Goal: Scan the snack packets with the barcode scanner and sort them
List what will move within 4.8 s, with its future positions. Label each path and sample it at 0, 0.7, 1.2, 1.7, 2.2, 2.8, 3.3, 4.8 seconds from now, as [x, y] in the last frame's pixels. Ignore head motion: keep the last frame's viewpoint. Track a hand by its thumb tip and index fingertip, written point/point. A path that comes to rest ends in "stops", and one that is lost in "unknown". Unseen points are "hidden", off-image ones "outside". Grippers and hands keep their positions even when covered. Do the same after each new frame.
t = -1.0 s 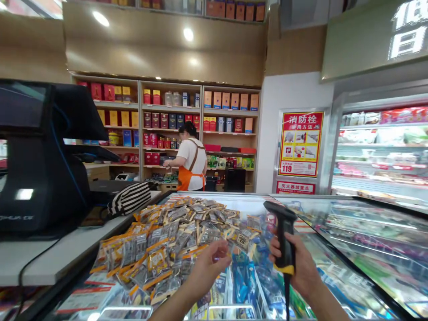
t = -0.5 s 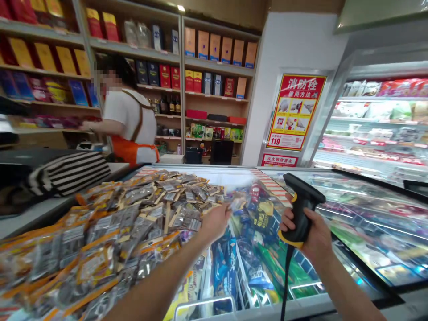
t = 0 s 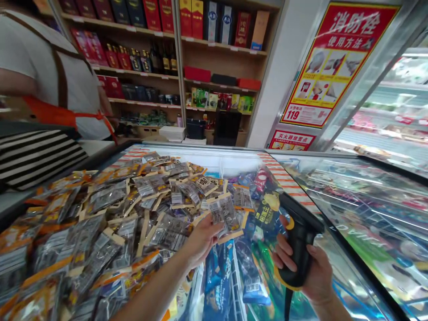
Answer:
black barcode scanner: [298, 239] [274, 298] outside [251, 313] [253, 276] [200, 261] [181, 290] [230, 317]
beige-edged snack packet: [225, 216] outside outside [158, 214] [184, 208] [224, 234] [262, 200] [279, 198]
left hand: [227, 222]/[230, 212] [226, 318]/[224, 275] outside/[163, 314] [168, 212]/[174, 201] [185, 208]/[183, 194] [208, 242]/[217, 240] [189, 271]/[196, 276] outside
right hand: [310, 245]/[288, 224] [270, 299]/[263, 278] outside unknown

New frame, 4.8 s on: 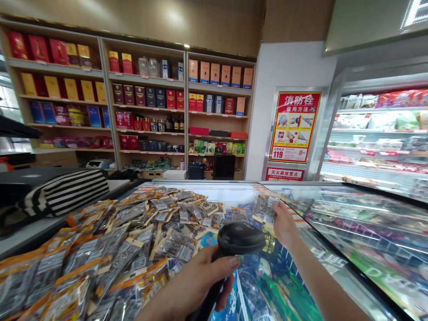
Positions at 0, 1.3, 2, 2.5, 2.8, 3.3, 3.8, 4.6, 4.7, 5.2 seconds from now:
black barcode scanner: [226, 260] [220, 263] [199, 247] [196, 242] [202, 247] [217, 257] [218, 259] [187, 242] [188, 243] [198, 247]
beige-edged snack packet: [265, 208] [264, 209] [280, 212] hidden hidden hidden hidden hidden hidden hidden
orange-edged snack packet: [237, 217] [237, 217] [237, 217] [237, 217] [241, 217] [262, 210] [261, 211] [316, 229] stops
beige-edged snack packet: hidden hidden hidden hidden hidden hidden hidden [228, 229] [233, 229] [263, 218]
left hand: [239, 258]/[236, 275] [235, 254]/[228, 270] [214, 229]/[210, 250] [210, 230]/[203, 250] [217, 239]/[212, 255] [228, 255]/[221, 267] [230, 257]/[224, 274] [203, 232]/[195, 245] [203, 232]/[196, 245] [211, 240]/[203, 257]
right hand: [273, 205]/[270, 198] [269, 209]/[266, 208] [287, 209]/[283, 208] [252, 209]/[257, 216] [239, 218]/[245, 216] [268, 202]/[268, 199] [265, 203]/[265, 197] [230, 237]/[238, 236] [236, 238]/[241, 232] [269, 206]/[266, 202]

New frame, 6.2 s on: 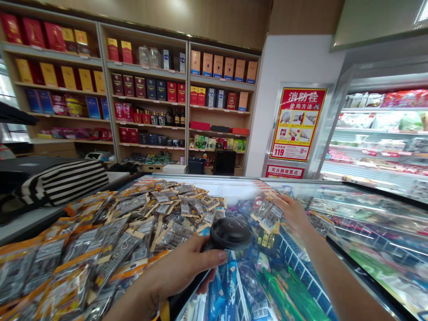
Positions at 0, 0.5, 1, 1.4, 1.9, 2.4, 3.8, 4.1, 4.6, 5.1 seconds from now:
black barcode scanner: [216, 251] [217, 253] [212, 251] [205, 245] [212, 252] [211, 249] [176, 231] [195, 241] [210, 251] [207, 250]
beige-edged snack packet: hidden hidden hidden [245, 221] [261, 207] [259, 209] hidden hidden hidden hidden
beige-edged snack packet: hidden hidden hidden hidden hidden hidden [246, 209] [259, 212] stops
left hand: [226, 252]/[219, 264] [228, 256]/[220, 269] [225, 251]/[216, 264] [217, 243]/[210, 259] [223, 250]/[215, 264] [223, 245]/[221, 255] [193, 223]/[185, 236] [210, 239]/[203, 250] [221, 251]/[214, 264] [219, 248]/[214, 262]
right hand: [272, 198]/[269, 196] [272, 199]/[269, 196] [250, 221]/[250, 216] [252, 227]/[248, 216] [269, 202]/[265, 208] [268, 203]/[264, 208] [252, 205]/[254, 200] [264, 204]/[261, 199] [267, 200]/[264, 195] [267, 200]/[264, 194]

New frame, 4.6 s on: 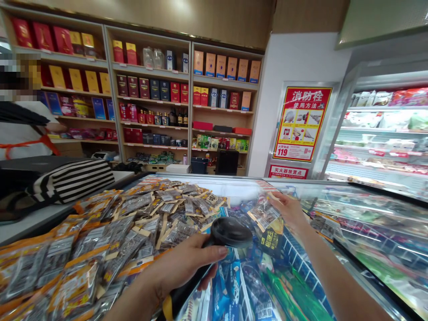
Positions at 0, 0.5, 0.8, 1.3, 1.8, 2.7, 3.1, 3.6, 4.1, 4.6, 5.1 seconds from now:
black barcode scanner: [215, 250] [213, 248] [215, 251] [203, 241] [200, 241] [211, 250] [212, 251] [213, 250] [209, 245] [220, 254] [208, 248]
beige-edged snack packet: hidden hidden hidden [241, 223] [232, 222] [257, 206] [258, 206] [258, 207] [259, 208] [258, 207] [263, 206]
left hand: [227, 250]/[219, 262] [225, 246]/[219, 260] [227, 250]/[218, 263] [219, 238]/[207, 256] [214, 235]/[205, 253] [224, 242]/[220, 258] [224, 247]/[220, 258] [224, 247]/[220, 260] [221, 238]/[219, 247] [233, 255]/[230, 262] [222, 245]/[219, 255]
right hand: [271, 199]/[268, 194] [272, 199]/[268, 194] [271, 200]/[268, 194] [250, 237]/[237, 220] [242, 223]/[241, 219] [267, 202]/[258, 200] [266, 202]/[260, 202] [266, 202]/[261, 203] [264, 202]/[261, 201] [264, 202]/[261, 201] [270, 201]/[265, 201]

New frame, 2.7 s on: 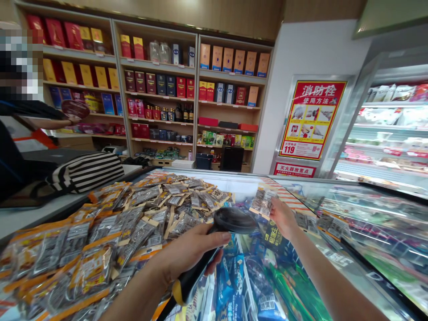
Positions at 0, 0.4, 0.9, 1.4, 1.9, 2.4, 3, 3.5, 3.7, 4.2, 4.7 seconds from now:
black barcode scanner: [218, 241] [219, 242] [219, 241] [216, 237] [226, 246] [215, 239] [177, 216] [170, 214] [176, 216] [217, 246] [218, 248]
beige-edged snack packet: hidden hidden hidden hidden hidden hidden [192, 236] [200, 233] [241, 213] [267, 209] [266, 210]
left hand: [230, 234]/[226, 249] [231, 239]/[226, 250] [230, 238]/[226, 251] [227, 230]/[225, 239] [239, 247]/[235, 254] [229, 237]/[226, 246] [192, 209]/[189, 217] [188, 204]/[181, 211] [191, 207]/[187, 216] [227, 247]/[226, 251] [229, 250]/[227, 255]
right hand: [273, 198]/[264, 196] [272, 199]/[265, 198] [272, 198]/[266, 199] [269, 198]/[267, 197] [270, 198]/[266, 198] [276, 198]/[270, 198] [241, 216]/[237, 220] [217, 229]/[220, 225] [253, 204]/[250, 202] [276, 195]/[273, 192] [277, 194]/[273, 192]

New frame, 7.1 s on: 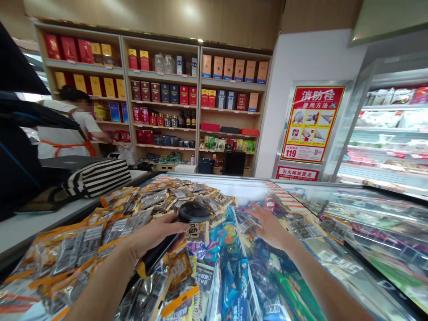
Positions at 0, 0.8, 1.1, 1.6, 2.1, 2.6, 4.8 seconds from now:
black barcode scanner: [179, 227] [224, 256] [223, 254] [236, 251] [223, 245] [224, 252] [220, 248]
beige-edged snack packet: [247, 221] [262, 211] [263, 210] [266, 209] [261, 208] [268, 208] hidden
left hand: [190, 224]/[187, 233] [233, 260]/[230, 264] [234, 257]/[229, 265] [247, 249]/[243, 256] [235, 240]/[232, 250] [237, 244]/[233, 254] [232, 240]/[229, 248]
right hand: [261, 229]/[246, 212] [266, 201]/[263, 197] [268, 201]/[265, 196] [270, 199]/[268, 195] [261, 210]/[259, 205] [273, 202]/[271, 199] unknown

